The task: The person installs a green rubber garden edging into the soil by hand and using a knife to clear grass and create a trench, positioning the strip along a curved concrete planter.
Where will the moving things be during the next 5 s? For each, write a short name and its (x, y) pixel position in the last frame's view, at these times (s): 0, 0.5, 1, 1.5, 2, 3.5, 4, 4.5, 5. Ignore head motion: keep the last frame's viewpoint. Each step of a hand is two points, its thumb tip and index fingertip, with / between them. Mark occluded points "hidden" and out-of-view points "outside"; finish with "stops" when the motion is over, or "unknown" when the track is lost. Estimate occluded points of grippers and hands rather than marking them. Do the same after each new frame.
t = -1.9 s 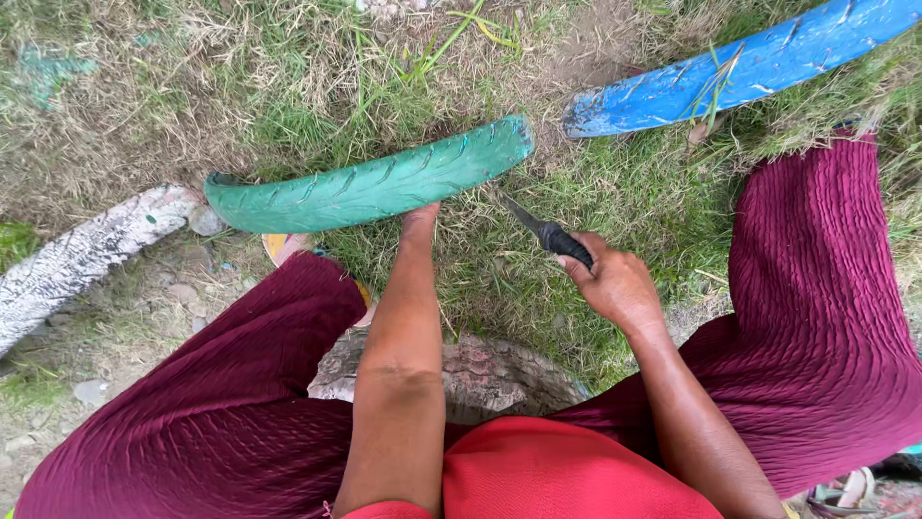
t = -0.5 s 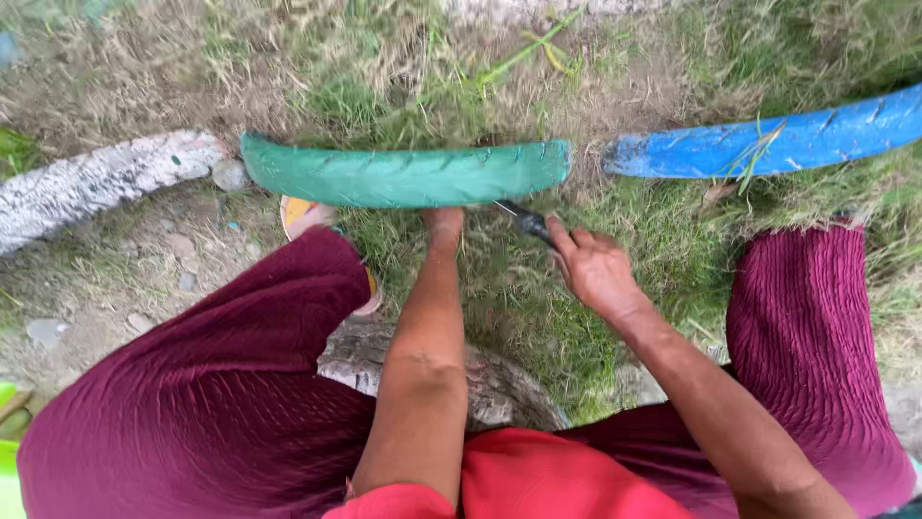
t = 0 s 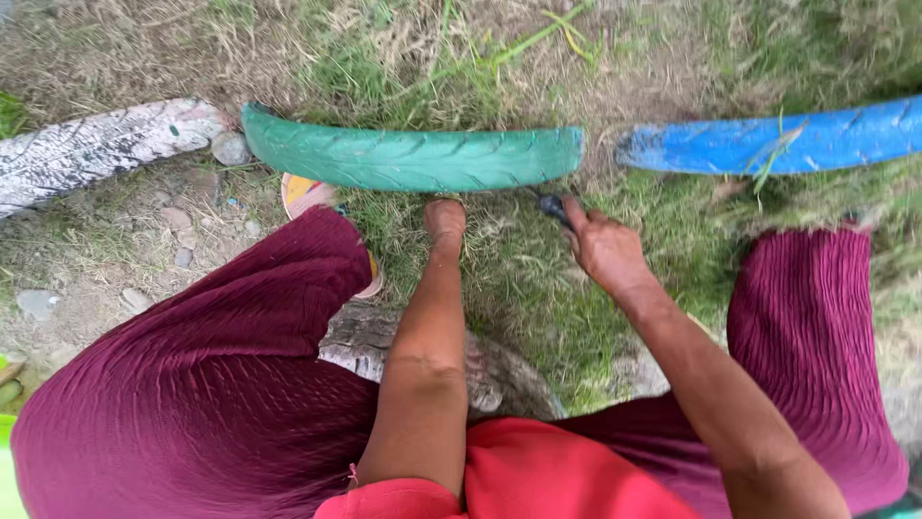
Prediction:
black-handled knife: (550, 205) (674, 327) (801, 388) (767, 383) (734, 328) (737, 259) (713, 281) (704, 227) (778, 263)
left hand: (450, 208)/(454, 218) (537, 233)/(531, 234) outside (695, 138)/(712, 78) (579, 194)/(573, 183) (537, 248)/(529, 249) (584, 200)/(580, 178) (561, 207)/(562, 200) (557, 203)/(560, 193)
right hand: (564, 235)/(568, 200) (692, 382)/(718, 339) (802, 453)/(847, 414) (775, 427)/(802, 393) (741, 366)/(761, 337) (745, 269)/(765, 258) (725, 309)/(749, 298) (737, 257)/(756, 240) (814, 302)/(829, 282)

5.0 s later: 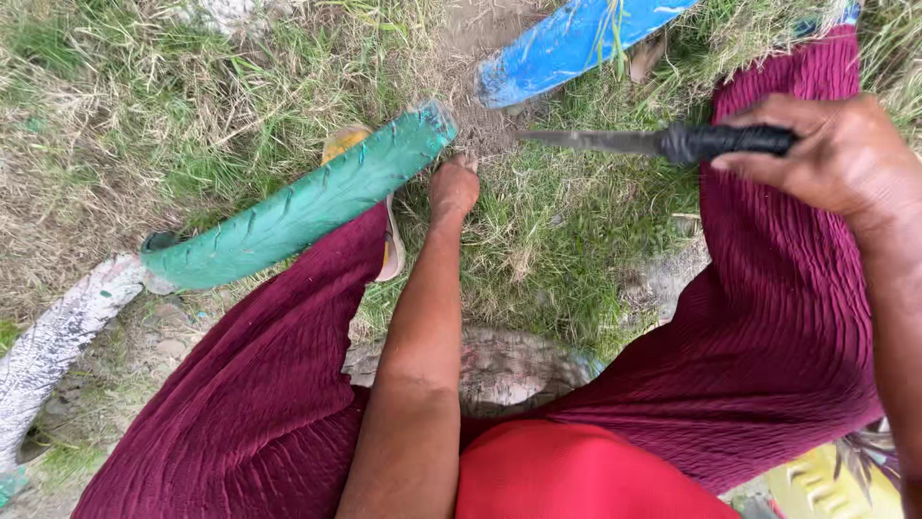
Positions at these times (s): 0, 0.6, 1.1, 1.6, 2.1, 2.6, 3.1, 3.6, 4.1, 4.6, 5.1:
black-handled knife: (663, 143) (582, 207) (547, 189) (551, 217) (572, 171) (560, 189) (585, 204) (597, 208) (591, 212) (589, 204) (591, 204)
left hand: (464, 175)/(467, 164) (467, 182)/(469, 172) (467, 181)/(464, 175) (471, 169)/(459, 179) (470, 187)/(465, 180) (465, 193)/(462, 187) (467, 157)/(472, 150) (548, 208)/(521, 195) (461, 162)/(442, 140) (447, 181)/(453, 133) (445, 171)/(433, 175)
right hand: (714, 168)/(724, 138) (626, 238)/(632, 209) (575, 211)/(580, 188) (574, 254)/(586, 223) (639, 200)/(603, 169) (596, 231)/(590, 188) (613, 246)/(622, 201) (622, 253)/(639, 208) (615, 256)/(633, 210) (612, 248)/(627, 202) (610, 246)/(627, 204)

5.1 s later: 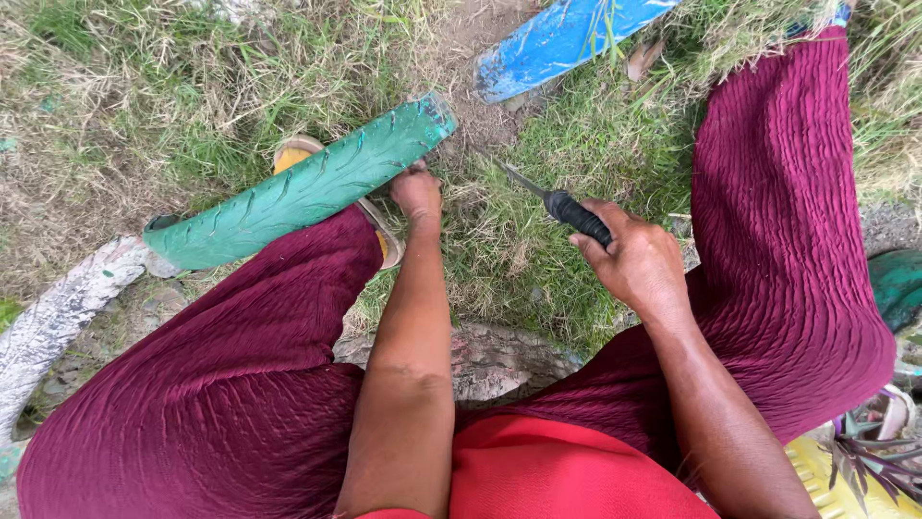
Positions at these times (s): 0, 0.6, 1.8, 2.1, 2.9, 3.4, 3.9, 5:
black-handled knife: (553, 200) (543, 201) (541, 200) (499, 213) (502, 204) (513, 202) (543, 195) (554, 204)
left hand: (427, 172)/(415, 175) (408, 162)/(401, 156) (350, 161)/(365, 143) (375, 153)/(370, 152) (379, 159)/(378, 154) (390, 182)/(393, 174) (454, 163)/(451, 151) (510, 224)/(510, 213)
right hand: (571, 241)/(587, 201) (562, 240)/(578, 204) (564, 241)/(582, 206) (531, 256)/(538, 209) (526, 246)/(536, 204) (534, 244)/(549, 204) (561, 237)/(578, 203) (572, 241)/(589, 211)

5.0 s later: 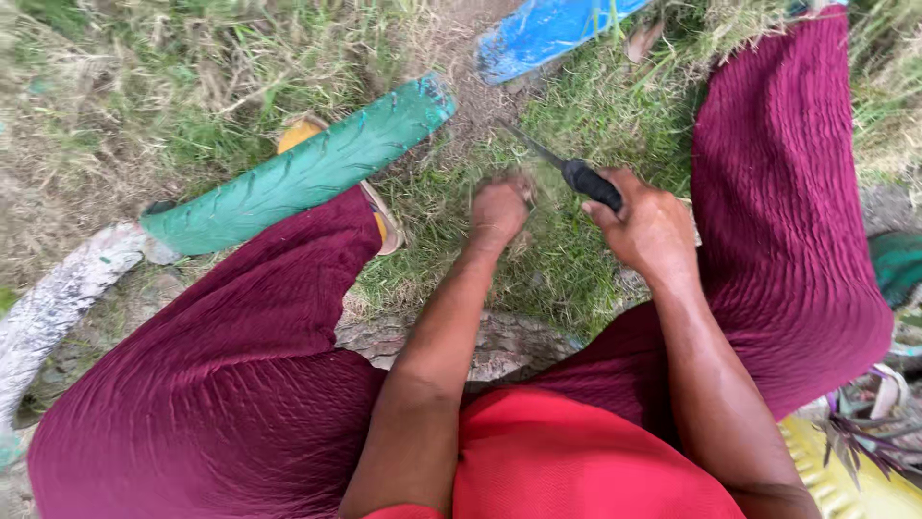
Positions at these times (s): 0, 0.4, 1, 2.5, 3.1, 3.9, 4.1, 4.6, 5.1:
black-handled knife: (566, 169) (570, 202) (566, 195) (621, 184) (581, 200) (571, 225) (638, 187) (532, 259) (632, 193)
left hand: (518, 194)/(518, 182) (449, 183)/(454, 164) (462, 183)/(460, 178) (472, 178)/(480, 153) (469, 173)/(469, 170) (482, 185)/(484, 169) (481, 187)/(482, 167) (500, 178)/(498, 164) (490, 174)/(487, 160)
right hand: (586, 207)/(603, 175) (599, 238)/(616, 201) (596, 217)/(598, 185) (650, 210)/(655, 187) (608, 233)/(615, 202) (596, 254)/(595, 237) (676, 215)/(672, 193) (545, 285)/(538, 289) (661, 207)/(668, 196)

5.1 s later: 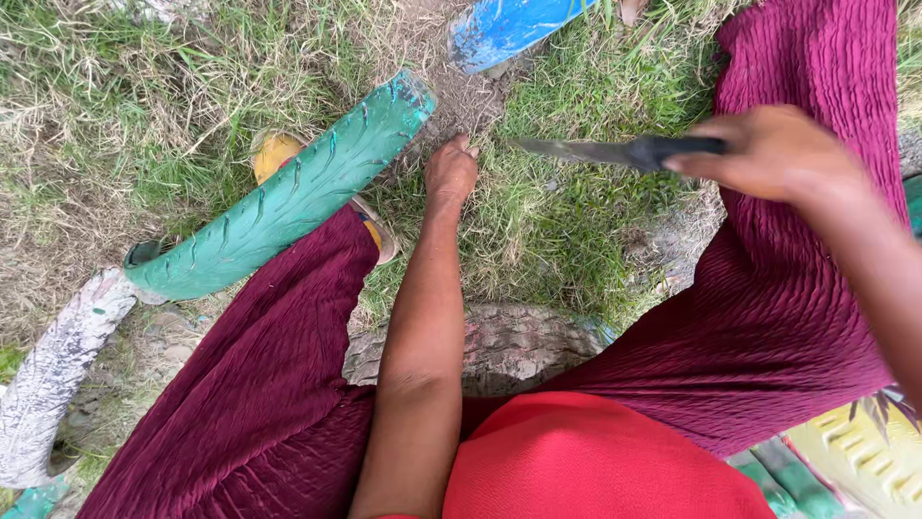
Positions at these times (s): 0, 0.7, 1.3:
black-handled knife: (628, 153) (559, 195) (646, 144)
left hand: (472, 149)/(467, 134) (476, 151)/(473, 150) (468, 172)/(468, 183)
right hand: (662, 167)/(670, 151) (583, 220)/(583, 220) (695, 156)/(689, 123)

